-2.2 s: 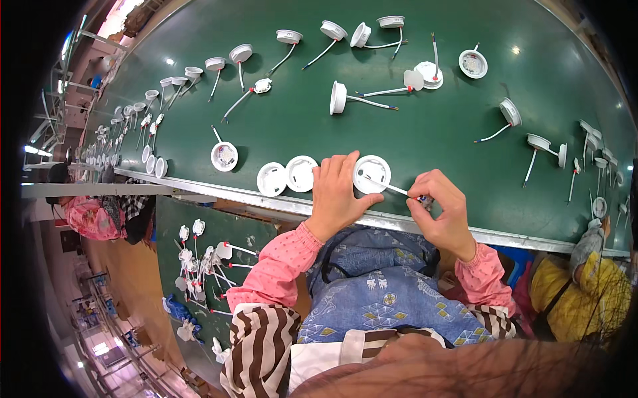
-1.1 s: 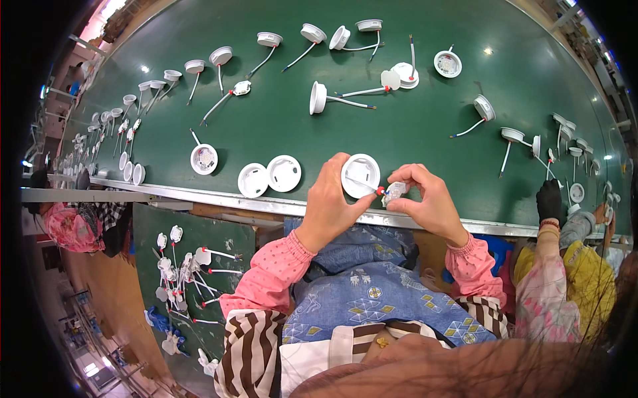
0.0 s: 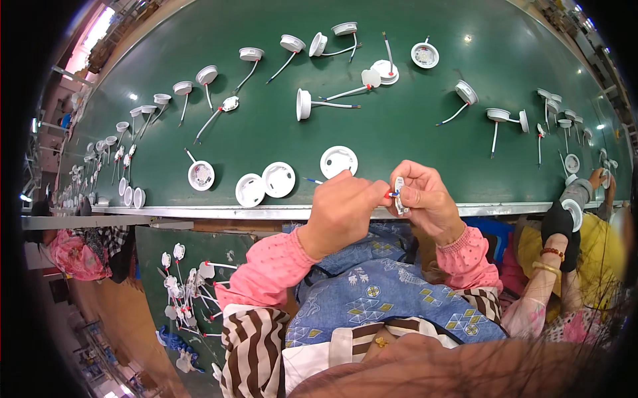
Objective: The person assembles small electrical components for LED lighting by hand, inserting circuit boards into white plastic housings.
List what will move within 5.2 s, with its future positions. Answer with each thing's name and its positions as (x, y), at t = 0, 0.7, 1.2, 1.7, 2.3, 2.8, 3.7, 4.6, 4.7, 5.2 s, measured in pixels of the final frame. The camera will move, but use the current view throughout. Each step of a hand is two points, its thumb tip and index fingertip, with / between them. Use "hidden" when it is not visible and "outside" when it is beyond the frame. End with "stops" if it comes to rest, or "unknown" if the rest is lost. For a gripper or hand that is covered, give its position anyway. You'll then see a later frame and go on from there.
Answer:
white round plastic housing: (339, 162) (339, 162) (339, 162) (339, 162) (338, 165) (343, 169) (362, 175) (356, 178) (356, 179) (341, 189)
LED circuit board with white wire: (399, 196) (386, 208) (395, 206) (412, 200) (409, 186) (386, 186) (369, 174) (359, 181) (357, 183) (342, 190)
left hand: (381, 197)/(385, 186) (373, 209)/(374, 215) (352, 207)/(356, 210) (338, 205)/(333, 206) (341, 185)/(328, 147) (349, 190)/(331, 155) (369, 196)/(350, 160) (337, 186)/(338, 162) (339, 186)/(341, 167) (327, 196)/(332, 190)
right hand: (401, 192)/(393, 185) (385, 207)/(380, 199) (395, 205)/(392, 196) (415, 194)/(411, 192) (411, 182)/(407, 177) (386, 184)/(383, 177) (364, 178)/(371, 168) (357, 183)/(359, 177) (356, 185)/(358, 180) (343, 198)/(343, 191)

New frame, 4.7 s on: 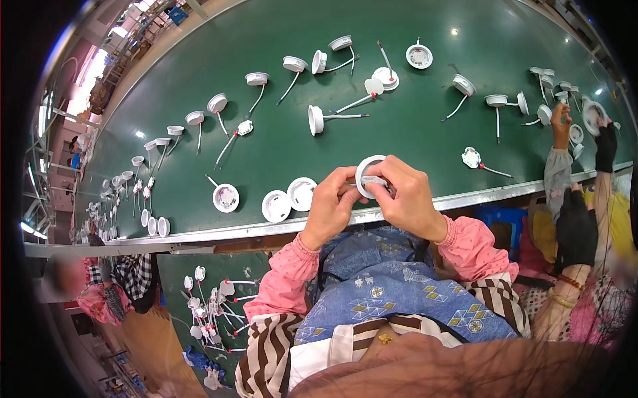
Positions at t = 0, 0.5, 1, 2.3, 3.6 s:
white round plastic housing: (374, 176) (361, 187) (349, 196) (355, 216) (334, 214)
LED circuit board with white wire: (376, 181) (363, 191) (350, 198) (365, 212) hidden
left hand: (359, 189)/(358, 171) (349, 200)/(353, 194) (340, 204)/(344, 200) (344, 230)/(348, 227) (327, 229)/(333, 232)
right hand: (375, 183)/(376, 178) (364, 197)/(363, 190) (352, 204)/(351, 198) (363, 233)/(347, 207) (345, 232)/(327, 207)

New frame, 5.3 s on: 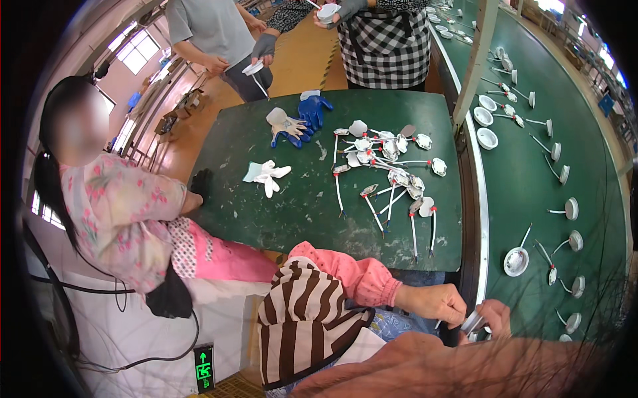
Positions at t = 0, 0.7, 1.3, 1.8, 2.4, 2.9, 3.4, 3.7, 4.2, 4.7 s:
white round plastic housing: (475, 323) (480, 318) (484, 318) (481, 304) (485, 319) (485, 322) (505, 364) (508, 354) (514, 375) hidden
LED circuit board with white wire: hidden hidden (490, 325) (488, 324) (485, 324) (480, 318) (499, 362) (504, 351) hidden hidden
left hand: (456, 324)/(450, 328) (464, 317)/(460, 316) (464, 316)/(457, 317) (463, 303)/(461, 306) (472, 311)/(467, 315) (472, 303)/(464, 305) (509, 346)/(509, 348) (509, 338)/(511, 341) (482, 395)/(507, 384) (494, 378)/(523, 363)
right hand: (463, 336)/(480, 310) (468, 331)/(484, 307) (470, 328)/(488, 302) (469, 320)/(484, 291) (470, 331)/(486, 306) (470, 323)/(496, 309) outside outside outside (501, 388)/(511, 381)

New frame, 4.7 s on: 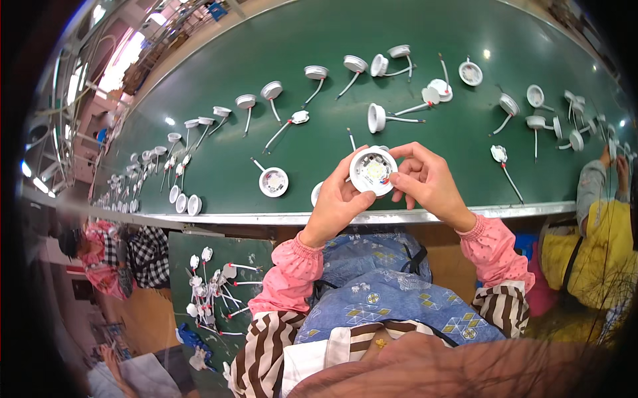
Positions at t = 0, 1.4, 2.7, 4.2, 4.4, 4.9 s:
white housing with LED board and wire: (373, 171) (297, 174) (173, 255) (192, 233) (194, 231) (194, 226)
left hand: (375, 196)/(366, 149) (320, 169)/(306, 146) (189, 258)/(173, 250) (202, 230)/(197, 229) (205, 229)/(200, 228) (205, 224)/(200, 224)
right hand: (393, 179)/(389, 159) (331, 165)/(330, 151) (190, 240)/(180, 236) (202, 221)/(199, 217) (206, 219)/(204, 218) (207, 214)/(205, 214)

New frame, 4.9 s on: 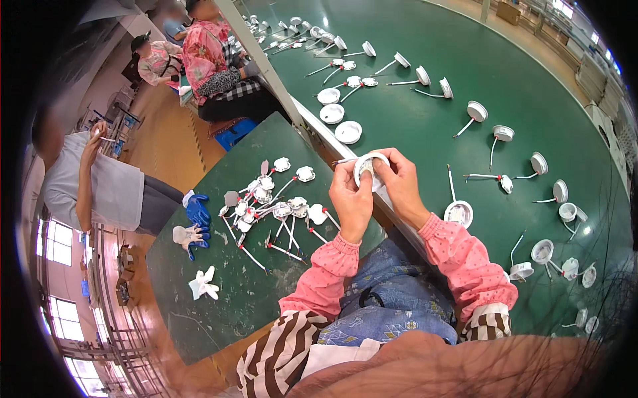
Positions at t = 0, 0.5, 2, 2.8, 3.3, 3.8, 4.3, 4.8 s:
white housing with LED board and wire: (372, 170) (374, 169) (375, 181) (381, 176) (381, 180) stops
left hand: (367, 170)/(362, 163) (371, 168)/(363, 161) (372, 180)/(365, 172) (376, 189)/(369, 164) (377, 185)/(371, 161) (378, 182)/(373, 165) (377, 183)/(374, 167) (376, 185)/(376, 169)
right hand: (376, 162)/(373, 159) (380, 160)/(378, 154) (381, 171)/(379, 165) (388, 170)/(390, 164) (388, 178)/(389, 169) (388, 179)/(390, 173) stops

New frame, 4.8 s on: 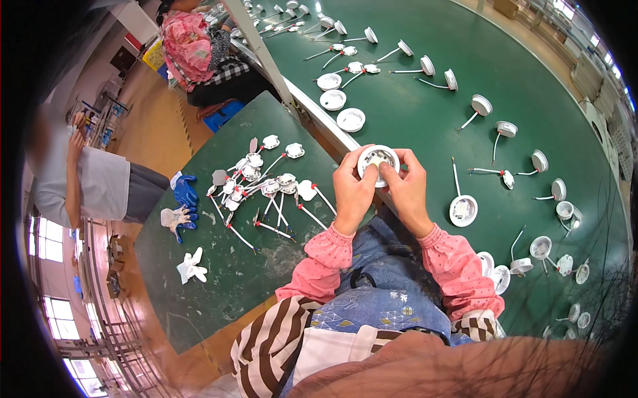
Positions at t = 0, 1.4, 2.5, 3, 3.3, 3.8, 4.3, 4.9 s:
white housing with LED board and wire: (378, 165) (380, 169) (383, 169) (384, 169) (384, 155) (388, 151) (414, 165) (443, 182)
left hand: (371, 167)/(372, 151) (373, 168)/(373, 155) (378, 162)/(379, 151) (380, 162)/(380, 150) (379, 151)/(378, 141) (383, 153)/(377, 135) (402, 173)/(402, 156) (431, 175)/(439, 162)
right hand: (383, 163)/(387, 157) (385, 163)/(384, 161) (388, 165)/(391, 160) (387, 161)/(389, 160) (387, 152)/(387, 147) (396, 157)/(396, 135) (430, 161)/(431, 150) (455, 173)/(453, 166)

